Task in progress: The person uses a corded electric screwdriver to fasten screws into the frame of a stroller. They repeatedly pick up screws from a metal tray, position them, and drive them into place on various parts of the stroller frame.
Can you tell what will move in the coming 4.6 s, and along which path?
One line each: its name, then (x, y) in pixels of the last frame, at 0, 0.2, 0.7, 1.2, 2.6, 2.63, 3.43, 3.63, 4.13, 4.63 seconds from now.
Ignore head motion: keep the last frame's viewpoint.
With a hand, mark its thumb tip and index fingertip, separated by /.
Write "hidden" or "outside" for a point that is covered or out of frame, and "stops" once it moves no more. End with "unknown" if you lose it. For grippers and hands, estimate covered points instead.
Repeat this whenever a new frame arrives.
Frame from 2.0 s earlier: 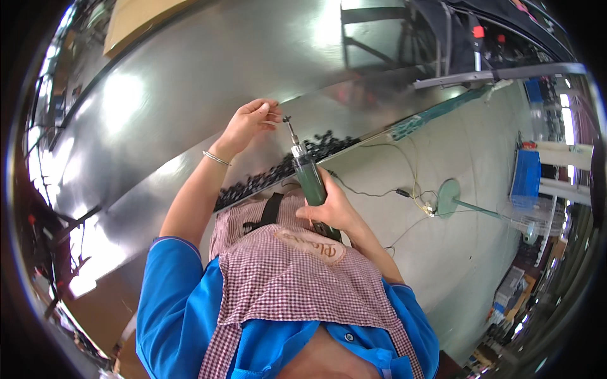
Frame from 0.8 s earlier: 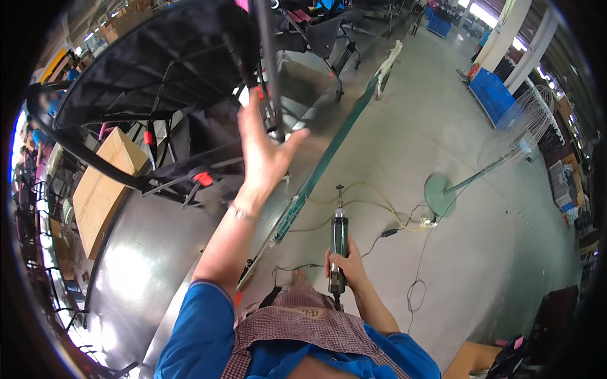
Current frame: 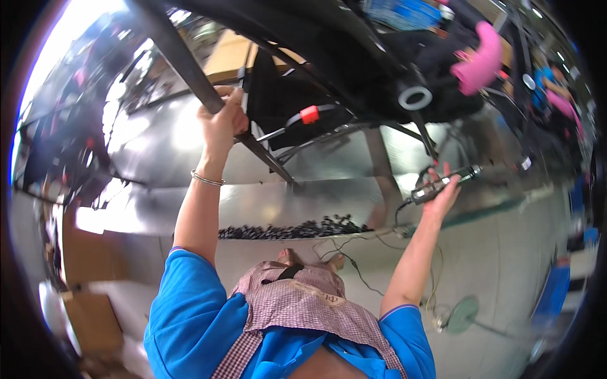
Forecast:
green corded electric screwdriver: (438, 187) (389, 169) (269, 159) (350, 212) (467, 245) (471, 245) (516, 246) (526, 231) (539, 206) (415, 238)
black stroller with pink bar: (346, 66) (223, 81) (116, 146) (110, 143) stops
black stroller with pink bar: (541, 133) (541, 133) (541, 133) (541, 133) (536, 124) (534, 118) (506, 105) (462, 81) (484, 35) (354, 77)
small black screw: (395, 176) (364, 152) (281, 97) (374, 155) (488, 231) (493, 231) (562, 239) (574, 214) (512, 199) (412, 181)
left hand: (236, 90)/(235, 93) (157, 123)/(157, 123) (192, 195)/(192, 190) (226, 194)/(227, 193) (491, 111)/(483, 116) (484, 104)/(476, 110) (416, 108)/(422, 107) (412, 136)/(418, 119) (398, 99)/(385, 91) (202, 66)/(228, 60)
right hand: (458, 176)/(449, 170) (407, 156)/(395, 146) (270, 145)/(268, 143) (350, 201)/(348, 198) (472, 242)/(466, 235) (475, 241)/(470, 236) (516, 240)/(526, 230) (532, 224)/(535, 214) (541, 201)/(547, 180) (404, 259)/(402, 227)

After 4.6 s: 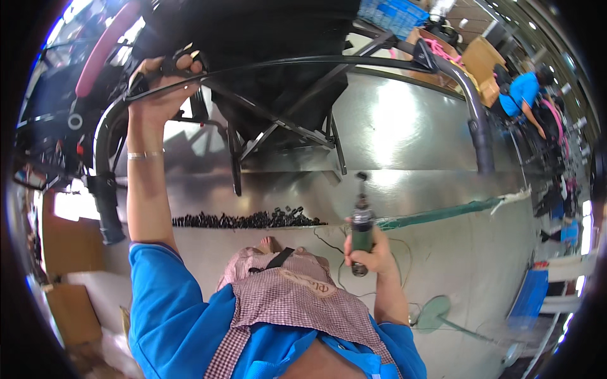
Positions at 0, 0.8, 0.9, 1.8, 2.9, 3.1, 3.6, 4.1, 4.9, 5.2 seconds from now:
green corded electric screwdriver: (361, 235) (270, 219) (264, 221) (253, 216) (249, 205) (230, 184) (191, 131) (198, 117) (197, 116) (202, 158)
black stroller with pink bar: (266, 66) (185, 70) (181, 60) stops
small black screw: (361, 176) (258, 158) (255, 158) (249, 150) (246, 136) (224, 117) (178, 71) (184, 63) hidden hidden
left hand: (155, 61)/(177, 55) (202, 72)/(206, 67) (203, 64)/(207, 61) (213, 61)/(210, 59) (209, 56)/(206, 55) (213, 60)/(208, 58) (228, 54)/(226, 49) (224, 60)/(216, 48) (216, 56)/(225, 51) (222, 143)/(223, 141)
right hand: (348, 256)/(349, 223) (256, 234)/(269, 208) (248, 233)/(264, 208) (239, 227)/(253, 210) (233, 215)/(253, 191) (214, 198)/(236, 181) (175, 127)/(202, 115) (188, 100)/(205, 103) (191, 91)/(201, 104) (185, 160)/(214, 152)

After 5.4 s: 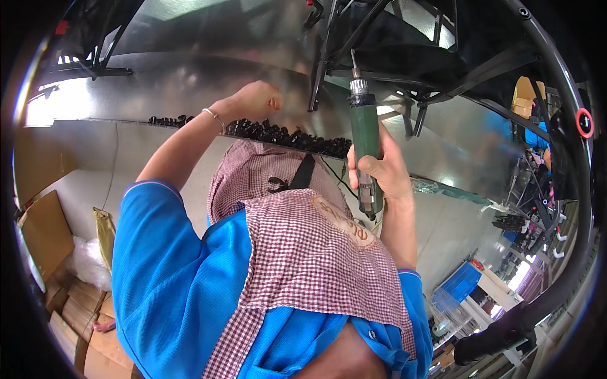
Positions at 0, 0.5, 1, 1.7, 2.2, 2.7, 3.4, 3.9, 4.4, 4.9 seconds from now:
green corded electric screwdriver: (366, 142) (341, 164) (338, 168) (366, 168) (368, 175) (364, 169) (401, 123) (416, 82) (417, 73) (395, 54)
small black screw: hidden (283, 108) (310, 84) (364, 70) (375, 81) (370, 79) (414, 23) outside outside hidden
left hand: (271, 110)/(274, 108) (284, 107)/(283, 107) (308, 76)/(310, 81) outside outside outside outside outside outside outside
right hand: (363, 164)/(354, 120) (324, 190)/(335, 141) (319, 200)/(334, 137) (363, 200)/(352, 150) (361, 203)/(357, 156) (354, 194)/(353, 154) (398, 152)/(384, 106) (435, 82)/(396, 63) (441, 66)/(395, 46) (402, 37)/(381, 44)

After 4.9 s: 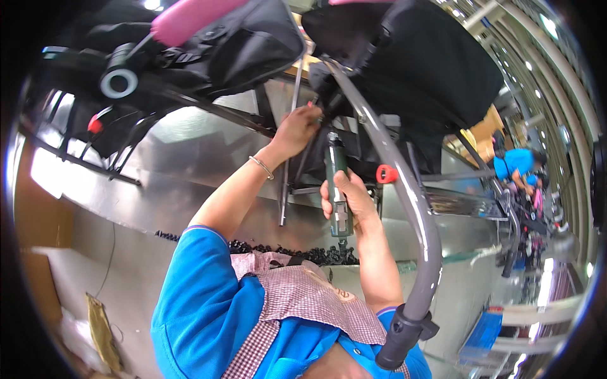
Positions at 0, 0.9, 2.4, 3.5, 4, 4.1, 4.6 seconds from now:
green corded electric screwdriver: (338, 182) (282, 253) (273, 261) (370, 279) (376, 265) (376, 263) (373, 268)
black stroller with pink bar: (394, 104) (394, 104) (394, 104) (383, 110) (369, 120) (369, 120) (359, 121)
small black screw: hidden hidden (243, 202) (386, 219) (391, 206) (390, 207) (386, 212)
left hand: (315, 125)/(319, 115) (166, 206)/(166, 204) (238, 195)/(242, 199) (323, 72)/(323, 102) (205, 104)/(200, 104) (273, 166)/(275, 164) (398, 80)/(383, 101)
right hand: (338, 171)/(329, 175) (277, 262)/(274, 241) (265, 289)/(265, 245) (356, 299)/(365, 264) (366, 285)/(371, 247) (367, 284)/(371, 247) (365, 285)/(367, 253)

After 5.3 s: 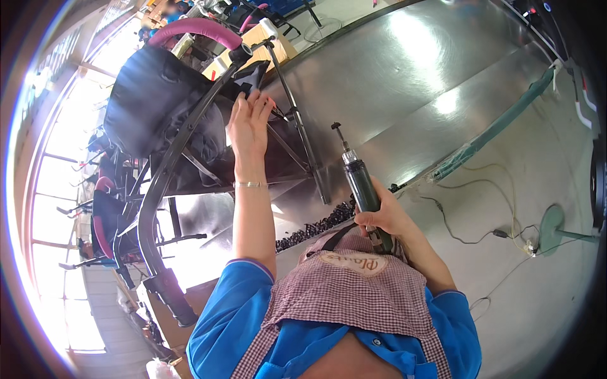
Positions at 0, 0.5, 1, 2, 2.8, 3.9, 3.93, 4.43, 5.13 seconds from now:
green corded electric screwdriver: (365, 197) (374, 211) (361, 208) (357, 226) (317, 202) (266, 144) (264, 144) (234, 183) (378, 206)
black stroller with pink bar: (194, 128) (194, 128) (196, 133) (193, 135) (202, 136) (213, 135) (214, 132) (206, 128) (194, 151)
small black screw: (336, 125) (347, 142) (327, 147) hidden (275, 119) (227, 102) (225, 100) hidden hidden
left hand: (240, 101)/(246, 92) (225, 93)/(229, 84) (224, 102)/(223, 102) (242, 103)/(235, 104) (248, 99)/(243, 97) (247, 96)/(246, 99) (248, 96)/(247, 98) (241, 94)/(242, 97) (337, 187)/(337, 180)
right hand: (353, 222)/(354, 180) (364, 237)/(363, 197) (352, 233)/(351, 196) (332, 228)/(335, 199) (304, 205)/(316, 195) (261, 163)/(268, 140) (258, 165)/(267, 142) (212, 153)/(230, 169) (365, 214)/(370, 194)

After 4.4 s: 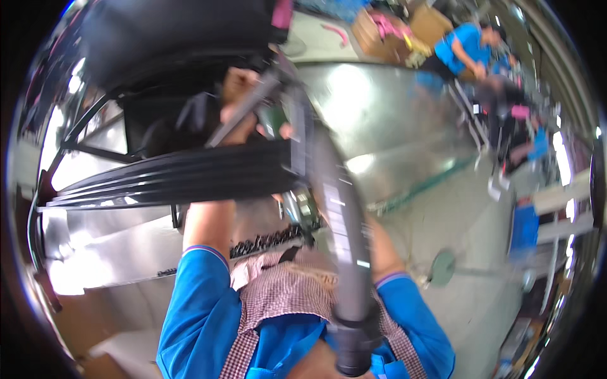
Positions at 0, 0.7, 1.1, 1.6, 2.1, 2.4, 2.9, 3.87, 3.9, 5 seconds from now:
green corded electric screwdriver: (292, 185) (356, 222) (347, 238) (344, 237) (339, 230) (341, 230) (337, 230) (339, 229) (339, 229) (284, 181)
black stroller with pink bar: (180, 99) (153, 124) (153, 124) (153, 124) (153, 124) (153, 124) (153, 124) (153, 133) (153, 134) (152, 127)
small black screw: hidden hidden (298, 201) (303, 188) (307, 177) (312, 175) (306, 176) (306, 178) (307, 178) (244, 120)
left hand: (243, 79)/(241, 82) (291, 203)/(293, 196) (297, 201)/(298, 202) (300, 183)/(303, 186) (295, 167)/(297, 163) (258, 108)/(238, 92) (232, 119)/(230, 121) (234, 112)/(226, 114) (235, 113)/(227, 114) (220, 120)/(216, 114)
right hand: (286, 142)/(267, 166) (352, 228)/(342, 212) (341, 254)/(336, 226) (340, 260)/(329, 224) (346, 246)/(326, 229) (348, 244)/(326, 224) (343, 242)/(322, 224) (342, 238)/(326, 223) (342, 237)/(327, 223) (277, 197)/(268, 177)

